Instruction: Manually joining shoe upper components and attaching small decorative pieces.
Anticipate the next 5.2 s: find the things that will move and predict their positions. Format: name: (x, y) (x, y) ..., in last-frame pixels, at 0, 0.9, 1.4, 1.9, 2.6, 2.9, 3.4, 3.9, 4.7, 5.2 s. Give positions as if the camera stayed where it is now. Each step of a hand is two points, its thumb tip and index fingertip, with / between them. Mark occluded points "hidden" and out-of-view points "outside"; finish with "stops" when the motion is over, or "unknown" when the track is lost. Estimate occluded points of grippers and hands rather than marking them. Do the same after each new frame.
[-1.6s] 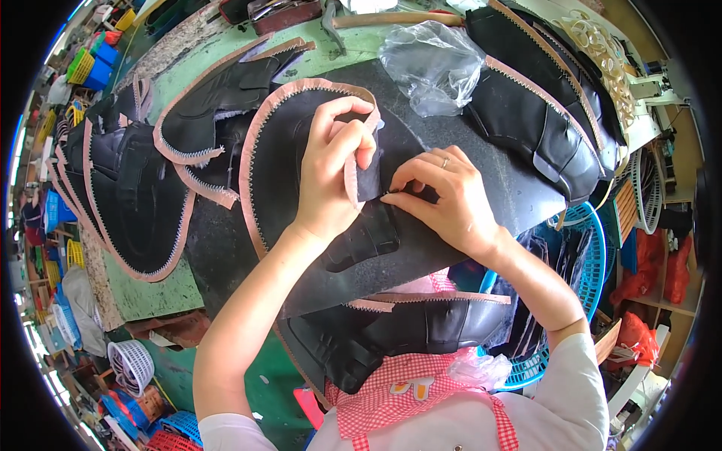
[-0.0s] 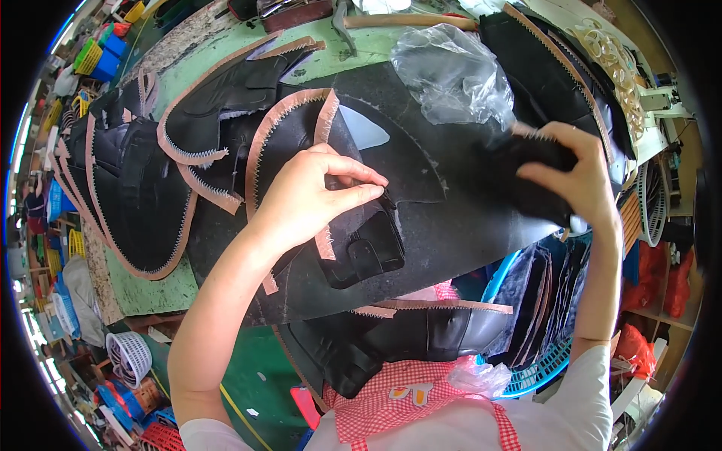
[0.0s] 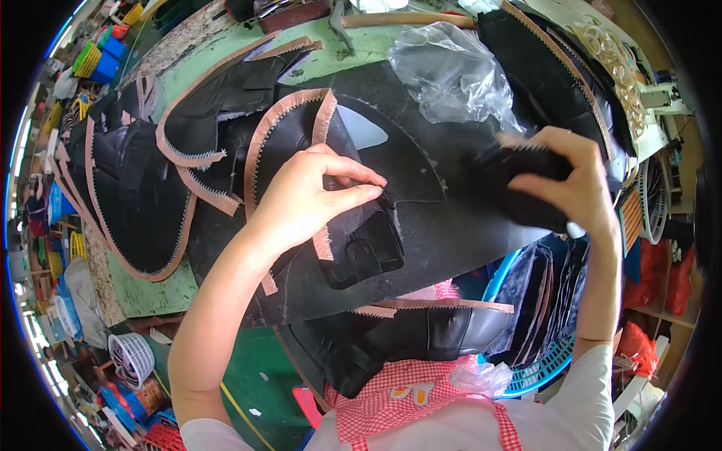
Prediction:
black shoe vamp with pink trim: (310, 175) (311, 173) (313, 172) (314, 171) (317, 170) (313, 171) (314, 170) (313, 162) (313, 159) (290, 280)
black shoe side panel with pink trim: (530, 184) (481, 196) (483, 196) (484, 199) (496, 192) (492, 191) (495, 193) (465, 241) (458, 244) (438, 335)
left hand: (371, 195)/(376, 181) (379, 204)/(377, 184) (379, 199)/(375, 186) (376, 195)/(375, 187) (379, 185)/(370, 182) (380, 182)/(369, 176) (379, 192)/(379, 184) (385, 178)/(375, 171) (389, 181)/(379, 172) (362, 321)/(348, 311)
right hand: (512, 178)/(524, 150) (445, 204)/(458, 173) (441, 205)/(458, 175) (439, 207)/(457, 178) (413, 210)/(404, 189) (408, 209)/(408, 196) (411, 211)/(408, 196) (415, 236)/(423, 222) (460, 257)/(482, 209) (427, 332)/(411, 292)

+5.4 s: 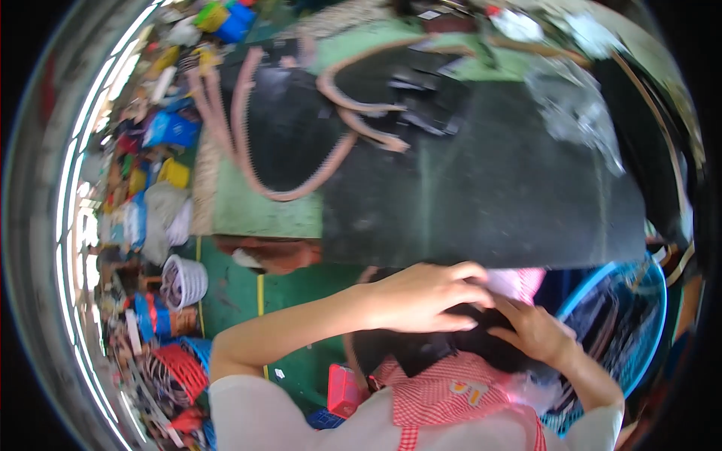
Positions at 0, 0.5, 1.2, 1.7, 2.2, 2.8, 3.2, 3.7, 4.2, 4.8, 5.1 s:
black shoe vamp with pink trim: (400, 333) (418, 317) stops
black shoe vamp with pink trim: (378, 77) (403, 72) (460, 176) (477, 181) (480, 184) (455, 178) (461, 180) (455, 180) stops
small black zipper slider: hidden hidden hidden hidden hidden hidden hidden hidden (509, 204) (534, 206) (531, 202)
left hand: (479, 318)/(491, 300) (431, 80)/(429, 69) (501, 217)/(520, 198) (518, 198)/(535, 138) (538, 189)/(540, 174) (496, 181)/(483, 174) (484, 200)/(517, 177) (499, 205)/(501, 195) (499, 205)/(502, 192) (498, 213)/(507, 198) (500, 213)/(507, 192)
right hand: (494, 337)/(492, 302) (604, 164)/(598, 143) (594, 166)/(584, 149) (563, 172)/(564, 171) (567, 174)/(563, 176) (527, 228)/(529, 219) (518, 228)/(525, 218) (571, 172)/(578, 161) (515, 217)/(518, 212) (532, 210)/(527, 197) (529, 206)/(526, 196)

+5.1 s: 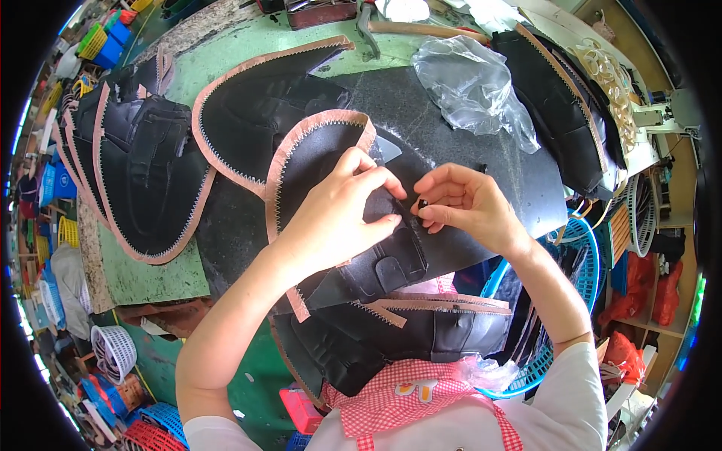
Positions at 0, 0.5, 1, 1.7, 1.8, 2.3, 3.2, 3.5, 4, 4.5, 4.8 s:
black shoe vamp with pink trim: (325, 201) (355, 203) (317, 211) (325, 204) (322, 205) (327, 201) (337, 199) stops
black shoe side panel with pink trim: (553, 109) (553, 109) (553, 109) (553, 109) (553, 109) (553, 109) (560, 177) (504, 241) (490, 230) (486, 234) (483, 230)
small black zipper slider: (422, 204) hidden hidden (415, 198) (408, 201) (409, 208) (408, 229) (408, 228) (407, 230) hidden hidden
left hand: (388, 224)/(391, 200) (419, 210)/(417, 195) (392, 215)/(389, 200) (392, 217)/(390, 201) (393, 216)/(390, 200) (396, 209)/(396, 197) (391, 232)/(396, 217) stops
right hand: (421, 210)/(414, 199) (440, 201)/(440, 196) (428, 199)/(413, 190) (419, 198)/(413, 186) (412, 195)/(409, 189) (416, 216)/(420, 194) (589, 180)/(584, 139) (524, 240)/(510, 212) (509, 227)/(494, 199) (509, 229)/(497, 204) (507, 222)/(491, 200)

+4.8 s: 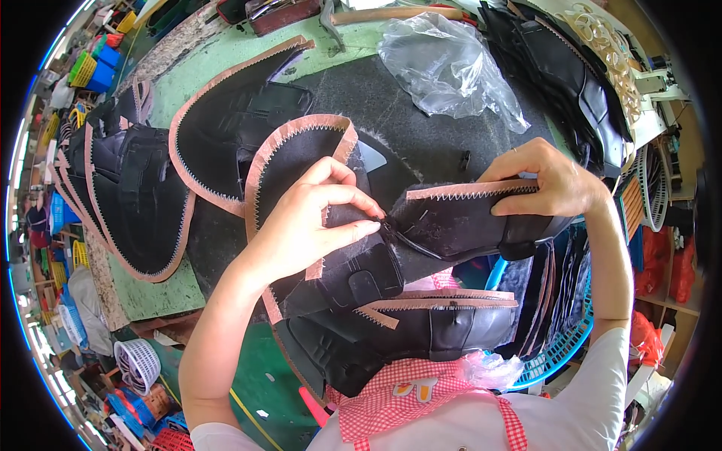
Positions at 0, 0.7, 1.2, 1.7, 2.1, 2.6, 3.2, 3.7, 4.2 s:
black shoe vamp with pink trim: (307, 203) (307, 203) (306, 185) (304, 182) (302, 182) (302, 183) (296, 292) (332, 356) (332, 356)
black shoe side panel with pink trim: (476, 221) (473, 219) (490, 179) (493, 176) (488, 179) (462, 213) (435, 331) (446, 333) (446, 333)
black shoe vamp with pink trim: (231, 122) (231, 122) (231, 122) (231, 122) (231, 122) (231, 122) (231, 122) (231, 122) (304, 220)
left hand: (369, 234)/(374, 217) (374, 228)/(372, 214) (374, 179)/(369, 173) (368, 171)/(364, 165) (371, 176)/(366, 166) (369, 182)/(359, 172) (347, 311)/(328, 307) (288, 222)/(329, 166) (293, 291)/(333, 254)
right hand: (499, 212)/(480, 188) (497, 209)/(480, 185) (420, 211)/(403, 185) (398, 192)/(392, 179) (401, 207)/(400, 194) (463, 217)/(469, 167) (427, 302)/(425, 290) (462, 184)/(458, 165) (427, 150)/(426, 139)

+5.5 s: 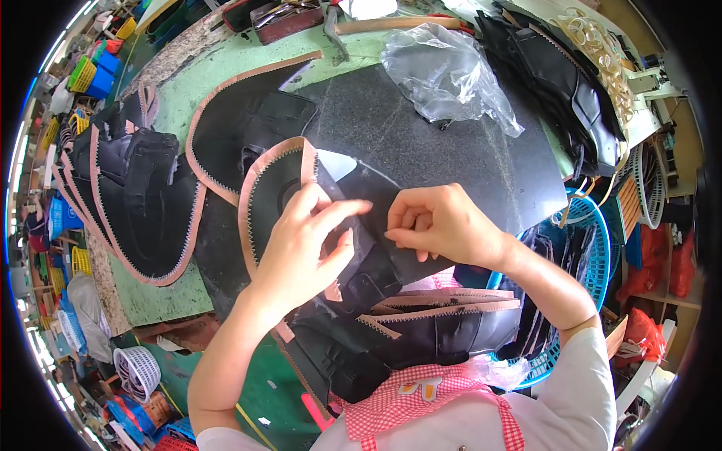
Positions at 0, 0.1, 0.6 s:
left hand: (350, 236)/(362, 209) (353, 240)/(357, 223) (353, 246)/(355, 198)
right hand: (395, 232)/(397, 225) (432, 173)/(429, 162) (390, 215)/(397, 199)

